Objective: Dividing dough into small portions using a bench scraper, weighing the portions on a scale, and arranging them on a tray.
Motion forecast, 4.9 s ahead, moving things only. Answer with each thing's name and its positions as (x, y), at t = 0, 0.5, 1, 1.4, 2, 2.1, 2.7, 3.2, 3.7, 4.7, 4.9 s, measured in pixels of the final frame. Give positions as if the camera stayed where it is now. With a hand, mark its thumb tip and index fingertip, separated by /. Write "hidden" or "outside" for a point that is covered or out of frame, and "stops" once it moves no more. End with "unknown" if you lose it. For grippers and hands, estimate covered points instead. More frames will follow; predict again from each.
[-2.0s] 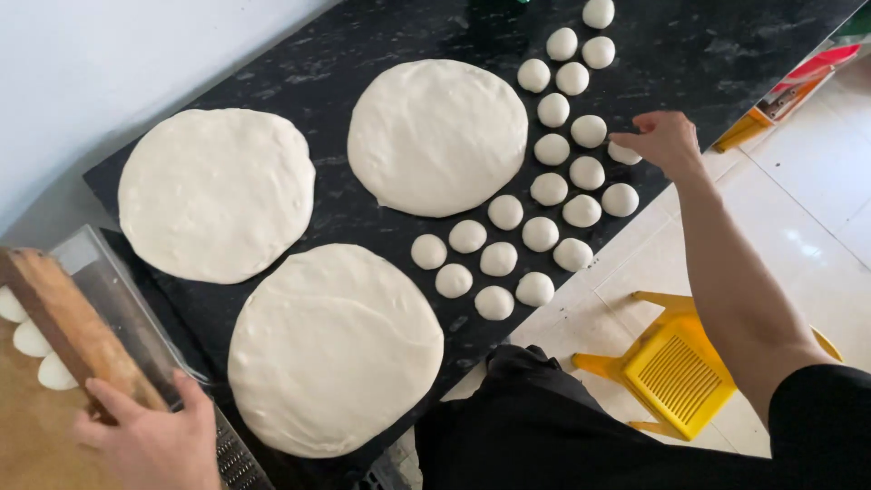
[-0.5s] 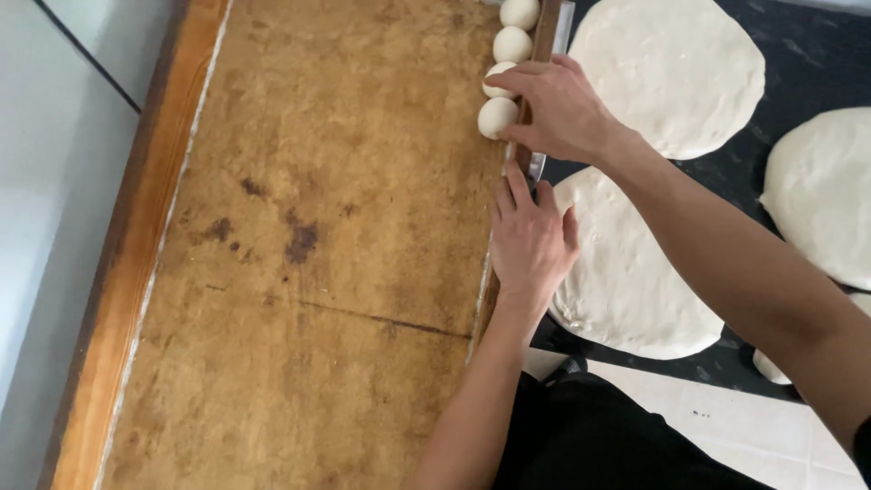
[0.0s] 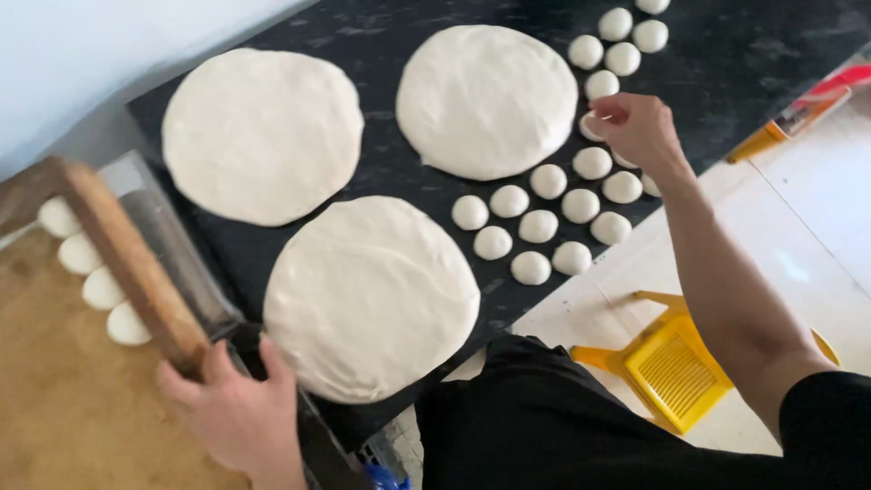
small dough ball: (652, 184) (663, 178) (378, 219) (125, 377) (157, 360) stops
small dough ball: (625, 157) (625, 157) (625, 157) (625, 157) (625, 157) (625, 157) (631, 147) (391, 212) (159, 409) (181, 396) (181, 396)
left hand: (266, 344)/(223, 347) (287, 355)/(203, 342) (262, 394)/(170, 407) (249, 410)/(158, 422) (253, 397)/(168, 402) (261, 392)/(169, 399) (286, 371)/(190, 386) (273, 413)/(240, 410) (303, 420)/(291, 419) (261, 385)/(221, 379) (271, 385)/(234, 376)
right hand: (592, 128)/(597, 112) (659, 182)/(669, 166) (381, 254)/(366, 208) (138, 391)/(77, 388) (317, 221)/(308, 203) (421, 175)/(419, 159) (622, 156)/(634, 133) (399, 238)/(389, 196) (174, 417)/(132, 415) (634, 122)/(650, 97) (633, 119)/(645, 97)

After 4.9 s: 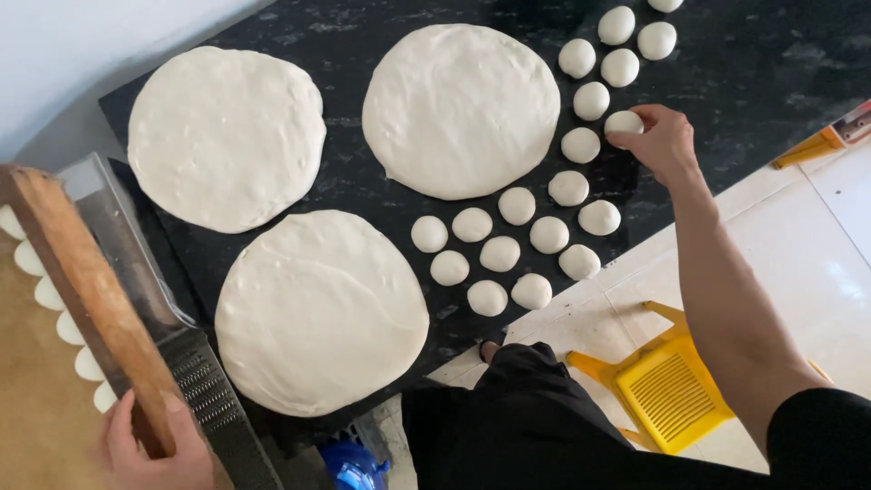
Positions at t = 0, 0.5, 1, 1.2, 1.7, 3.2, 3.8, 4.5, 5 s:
small dough ball: (623, 128) (321, 267) (120, 453) (137, 442) stops
small dough ball: (599, 218) hidden hidden hidden hidden (144, 489) (160, 484) stops
small dough ball: (569, 188) (569, 188) (569, 188) (569, 188) (569, 188) hidden hidden (528, 194) outside
left hand: (179, 407)/(139, 397) (253, 474)/(223, 457) outside/(208, 476) outside/(205, 486) (260, 467)/(233, 452) outside/(239, 489) (253, 485)/(237, 469) (259, 483)/(241, 473) outside
right hand: (614, 140)/(632, 115) (322, 305)/(303, 264) (117, 477)/(78, 469) (119, 479)/(83, 470) (532, 228)/(539, 205) outside (468, 223)/(476, 206) (516, 222)/(519, 190) outside

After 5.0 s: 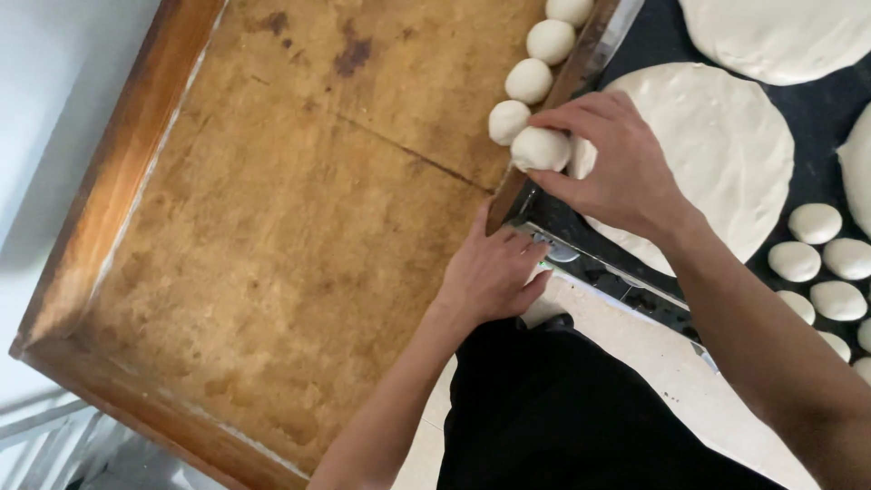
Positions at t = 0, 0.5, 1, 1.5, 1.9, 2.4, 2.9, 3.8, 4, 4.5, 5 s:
small dough ball: (540, 148) (482, 162) stops
small dough ball: outside outside outside outside (782, 217) (459, 195) stops
small dough ball: outside outside outside outside outside outside outside outside (728, 251) (440, 246) (448, 248)
left hand: (546, 275)/(538, 248) (541, 269)/(531, 244) (564, 248)/(574, 191) (569, 247)/(579, 205) (571, 290)/(565, 274) (550, 303)/(539, 274) (555, 266)/(559, 241) (538, 316)/(546, 292) (515, 351)/(512, 335) (490, 360)/(483, 333) (513, 331)/(516, 287)
right hand: (542, 173)/(538, 123) (503, 167)/(504, 133) outside outside (774, 251)/(800, 202) (459, 215)/(453, 180) (658, 190)/(669, 165) outside (714, 282)/(746, 234) (441, 261)/(431, 234) (760, 218)/(767, 208)

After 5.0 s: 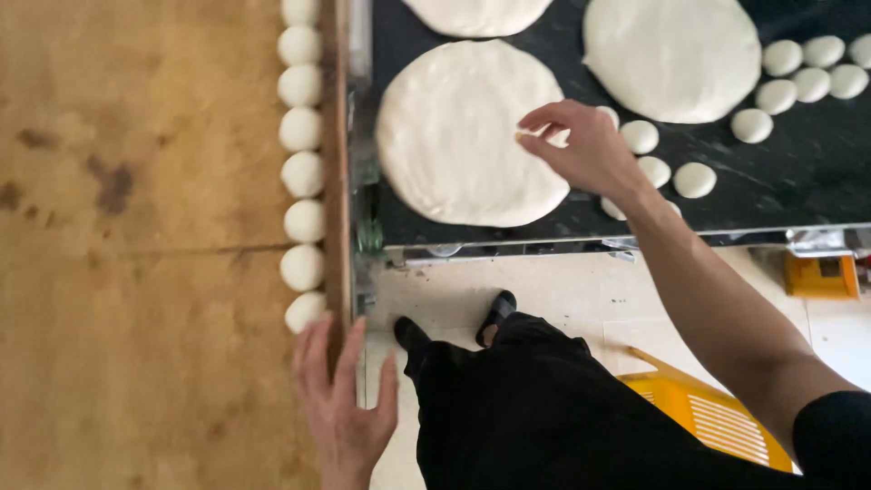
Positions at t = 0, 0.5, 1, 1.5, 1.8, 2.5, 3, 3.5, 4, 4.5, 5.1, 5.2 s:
small dough ball: (694, 180) (694, 177) (660, 86) outside outside outside stops
small dough ball: (751, 125) (751, 125) hidden hidden hidden (739, 126) (743, 87) outside outside outside stops
small dough ball: (776, 95) (776, 95) (776, 95) (776, 95) (776, 95) (776, 95) (776, 95) (776, 95) (776, 95) (776, 95) (763, 98) (773, 76)
left hand: (392, 357)/(362, 320) (427, 178)/(408, 133) (383, 38)/outside (352, 14)/outside (356, 14)/outside (394, 16)/outside (380, 14)/outside (352, 15)/outside (349, 14)/outside (384, 23)/outside (399, 34)/(381, 18) (402, 27)/(384, 14)
right hand: (530, 144)/(532, 133) (687, 190)/(693, 161) (650, 109)/(659, 64) outside outside (742, 109)/(759, 104) (731, 84)/(757, 65) outside outside outside (753, 101)/(770, 91) (759, 79)/(782, 65)

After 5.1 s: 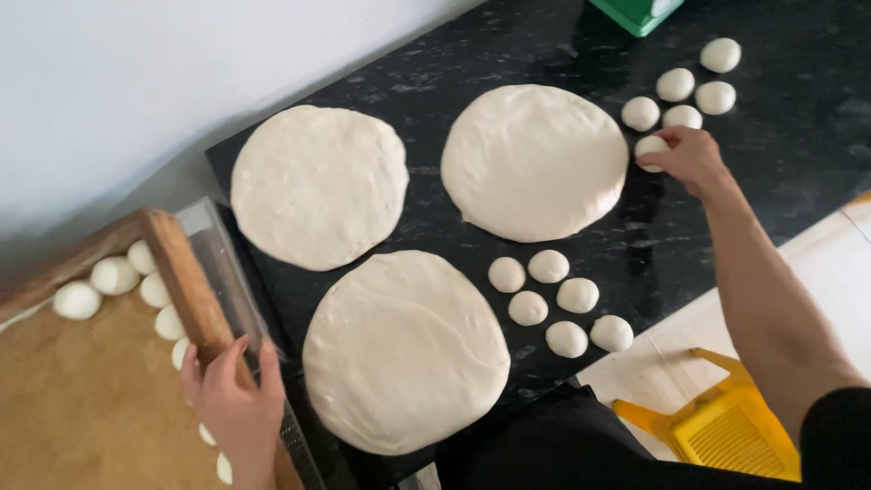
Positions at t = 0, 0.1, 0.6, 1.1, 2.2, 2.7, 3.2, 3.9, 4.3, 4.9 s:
small dough ball: (652, 152) (645, 143) (141, 288) (30, 331) (55, 323) stops
small dough ball: (682, 120) (682, 120) hidden hidden (687, 120) (515, 113) (117, 314) (139, 312) stops
small dough ball: (641, 113) (641, 113) (641, 113) (641, 113) (641, 113) (641, 113) (641, 113) (641, 113) (650, 114) (499, 92)
left hand: (269, 351)/(248, 344) (266, 351)/(247, 344) (226, 380)/(219, 377) (217, 379)/(215, 379) (286, 345)/(272, 351) (270, 357)/(253, 358) (225, 389)/(224, 391) (259, 363)/(243, 357) (286, 349)/(268, 349) (274, 360)/(255, 356)
right hand: (644, 162)/(656, 141) (634, 154)/(649, 127) (169, 299)/(122, 275) (40, 329)/(2, 327) (680, 121)/(697, 115) (506, 138)/(514, 98) (107, 339)/(54, 333) (395, 171)/(390, 153) (650, 114)/(669, 109) (489, 119)/(493, 81)

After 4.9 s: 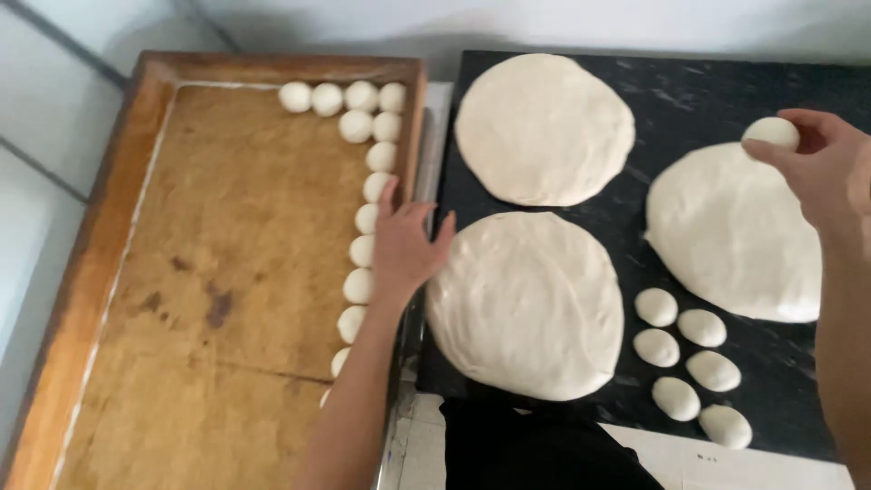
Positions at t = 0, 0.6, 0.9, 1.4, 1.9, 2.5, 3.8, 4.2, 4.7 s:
small dough ball: (770, 136) (321, 126) stops
small dough ball: outside outside outside outside outside (766, 164) (289, 133) (289, 133) hidden
left hand: (448, 219)/(432, 208) (423, 226)/(411, 226) (423, 223)/(410, 224) (442, 221)/(431, 211) (425, 223)/(415, 220) (439, 221)/(433, 223) (428, 222)/(422, 224) (425, 224)/(416, 225) (436, 225)/(425, 229)
right hand: (749, 151)/(783, 119) (311, 140)/(279, 106) (322, 139)/(291, 100) (751, 146)/(765, 131) outside (750, 179)/(791, 145) (586, 107)/(593, 86) outside outside

